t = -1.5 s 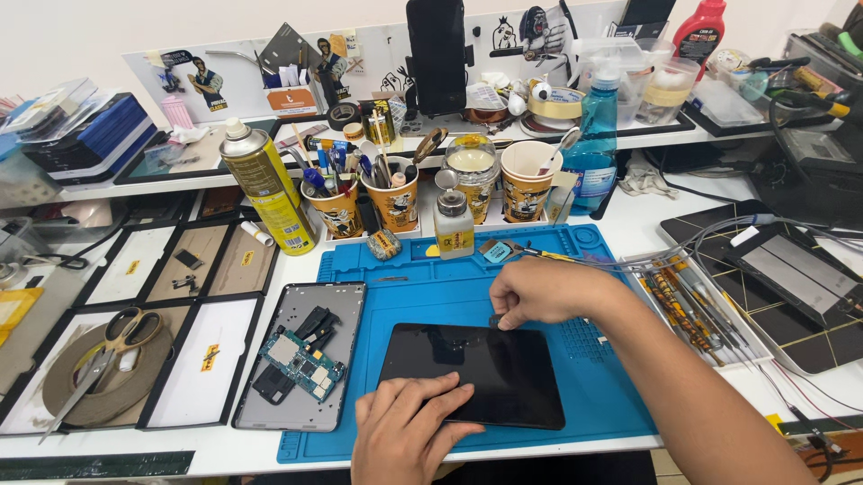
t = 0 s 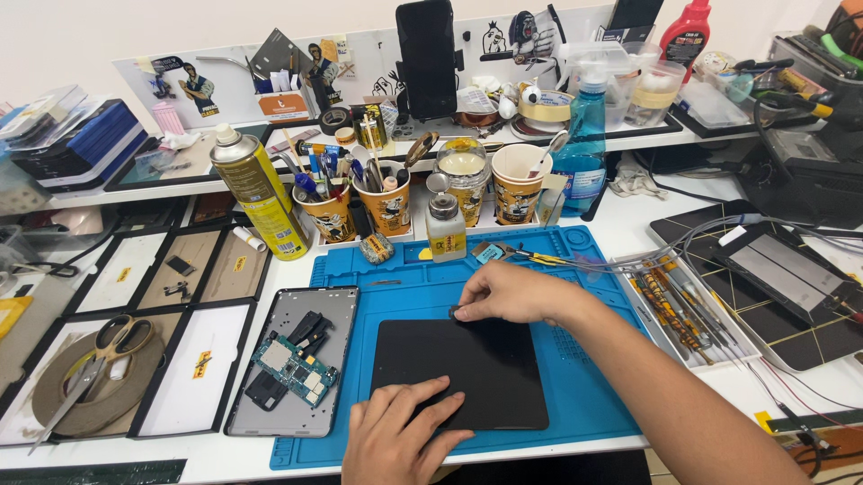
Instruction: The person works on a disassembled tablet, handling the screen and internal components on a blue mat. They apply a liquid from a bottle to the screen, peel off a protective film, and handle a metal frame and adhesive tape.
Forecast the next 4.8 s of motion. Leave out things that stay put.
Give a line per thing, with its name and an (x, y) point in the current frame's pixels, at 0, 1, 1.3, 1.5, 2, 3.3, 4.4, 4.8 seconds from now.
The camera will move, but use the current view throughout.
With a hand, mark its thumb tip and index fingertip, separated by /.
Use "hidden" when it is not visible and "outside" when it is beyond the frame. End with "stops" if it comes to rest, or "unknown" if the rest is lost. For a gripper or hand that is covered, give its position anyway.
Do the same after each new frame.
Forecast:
black tablet screen with perforated metal back: (458, 373) (438, 364) (440, 365) (439, 365) (439, 365) (439, 366) (451, 349) (450, 346)
small dark pry blade: (454, 313) (431, 302) (433, 302) (432, 302) (431, 301) (433, 302) (437, 301) (437, 296)
left hand: (469, 431)/(460, 396) (456, 403)/(399, 343) (456, 402)/(405, 343) (456, 403)/(407, 345) (455, 404)/(410, 348) (455, 408)/(411, 352) (428, 322)/(412, 297) (428, 325)/(412, 299)
right hand: (455, 316)/(459, 322) (433, 309)/(434, 310) (434, 308)/(437, 313) (434, 308)/(439, 312) (433, 307)/(439, 314) (430, 308)/(448, 316) (445, 305)/(443, 298) (438, 298)/(449, 308)

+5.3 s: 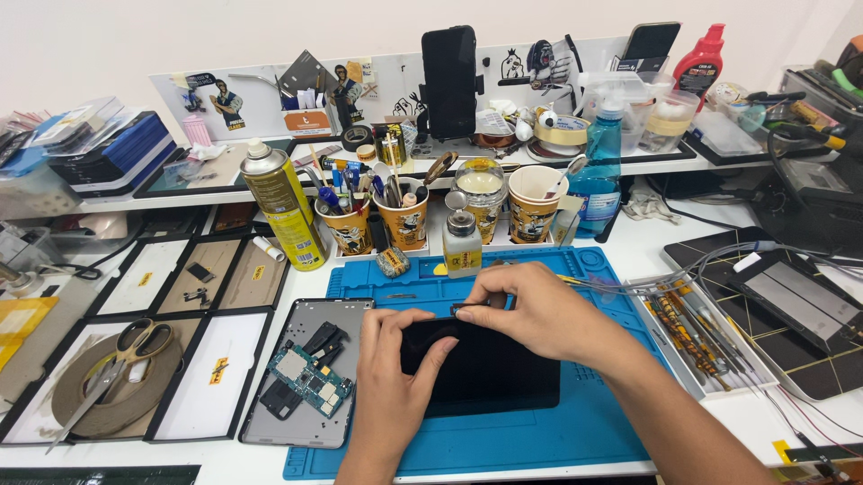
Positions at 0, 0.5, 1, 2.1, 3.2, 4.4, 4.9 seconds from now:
black tablet screen with perforated metal back: (469, 364) (466, 366) (466, 366) (469, 369) (466, 369) (468, 364) (462, 388)
small dark pry blade: (458, 309) (447, 324) (440, 321) (444, 309) (430, 315) (432, 304) (477, 208)
left hand: (448, 341)/(432, 316) (447, 344)/(429, 316) (448, 342)/(430, 314) (436, 345)/(426, 320) (436, 346)/(428, 323) (426, 332)/(422, 314) (422, 337)/(430, 334)
right hand: (457, 313)/(470, 325) (455, 326)/(450, 318) (451, 324)/(447, 317) (448, 312)/(459, 319) (438, 317)/(445, 323) (438, 303)/(435, 304) (484, 213)/(478, 208)

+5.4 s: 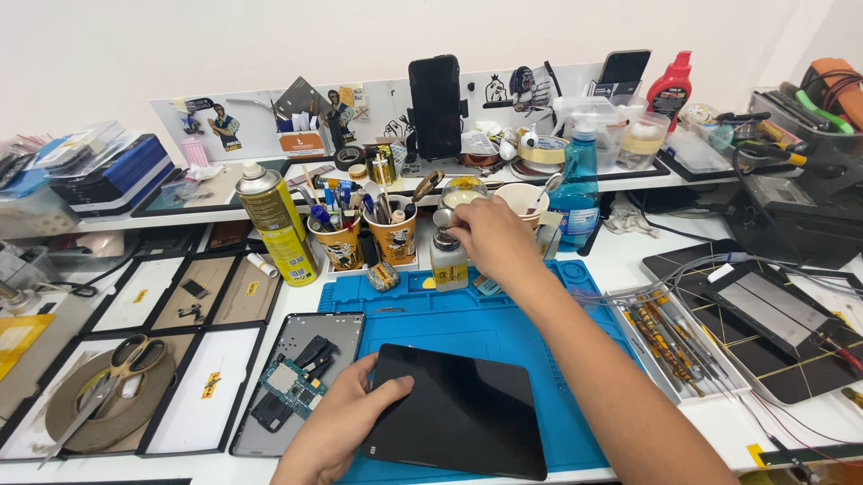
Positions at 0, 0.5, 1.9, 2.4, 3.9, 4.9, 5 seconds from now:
black tablet screen with perforated metal back: (453, 410) (461, 462) (457, 409) (453, 414) (452, 394) (454, 384) (456, 383)
small dark pry blade: (446, 232) (489, 369) (481, 345) (472, 325) stops
left hand: (409, 370)/(376, 357) (398, 432)/(421, 418) (405, 382)/(392, 351) (406, 384)/(396, 347) (434, 391)/(390, 344) (461, 398)/(414, 360) (478, 406)/(422, 355)
right hand: (451, 230)/(457, 234) (492, 371)/(495, 378) (484, 345)/(490, 352) (476, 321)/(469, 321) (499, 377)/(488, 362) (503, 162)/(527, 101) (510, 166)/(539, 108)

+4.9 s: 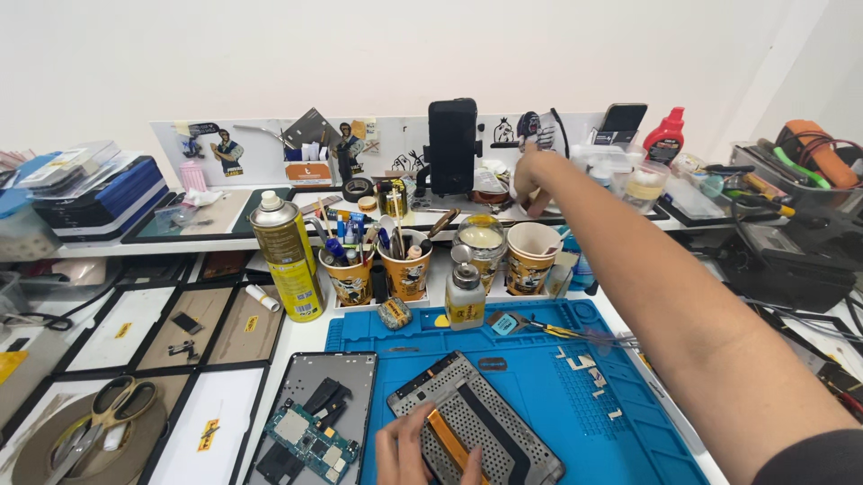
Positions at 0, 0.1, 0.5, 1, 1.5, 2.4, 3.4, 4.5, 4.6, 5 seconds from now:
black tablet screen with perforated metal back: (475, 430) (476, 429) (479, 437) (482, 438) (504, 458) stops
roll of cream masking tape: hidden hidden hidden (522, 92) (510, 342) (512, 348) (516, 350) (527, 330) (520, 339) (542, 343)
left hand: (482, 445)/(431, 403) (500, 455)/(440, 398) (494, 451)/(492, 413) (470, 411)/(434, 390) (487, 321)/(488, 311) (489, 343)/(500, 336) (505, 345)/(518, 343) (488, 339)/(464, 314) (497, 345)/(491, 327) (509, 352)/(513, 341)
right hand: (518, 201)/(541, 144) (524, 205)/(551, 152) (532, 172)/(531, 158) (504, 103)/(527, 101) (516, 332)/(499, 352) (551, 338)/(505, 316) (529, 337)/(507, 328) (520, 371)/(533, 365) (503, 383)/(514, 363) (499, 387)/(510, 367)

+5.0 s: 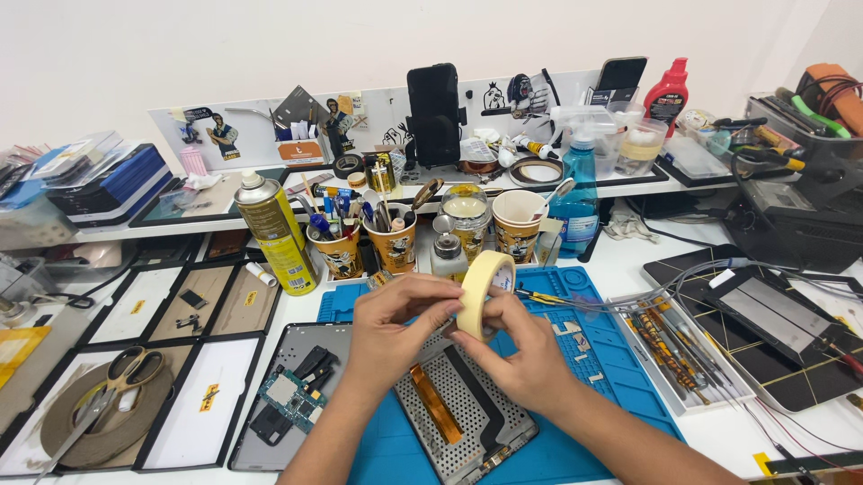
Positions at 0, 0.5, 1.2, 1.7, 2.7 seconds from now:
roll of cream masking tape: (487, 294) (488, 293) (489, 292) (490, 291) (468, 300)
left hand: (459, 305)/(461, 293) (456, 303)/(456, 298) (454, 303)/(454, 294) (449, 299)/(451, 296) (426, 282)/(429, 281)
right hand: (459, 340)/(470, 322) (458, 340)/(468, 326) (457, 337)/(473, 331) (457, 331)/(470, 327) (441, 343)/(448, 309)

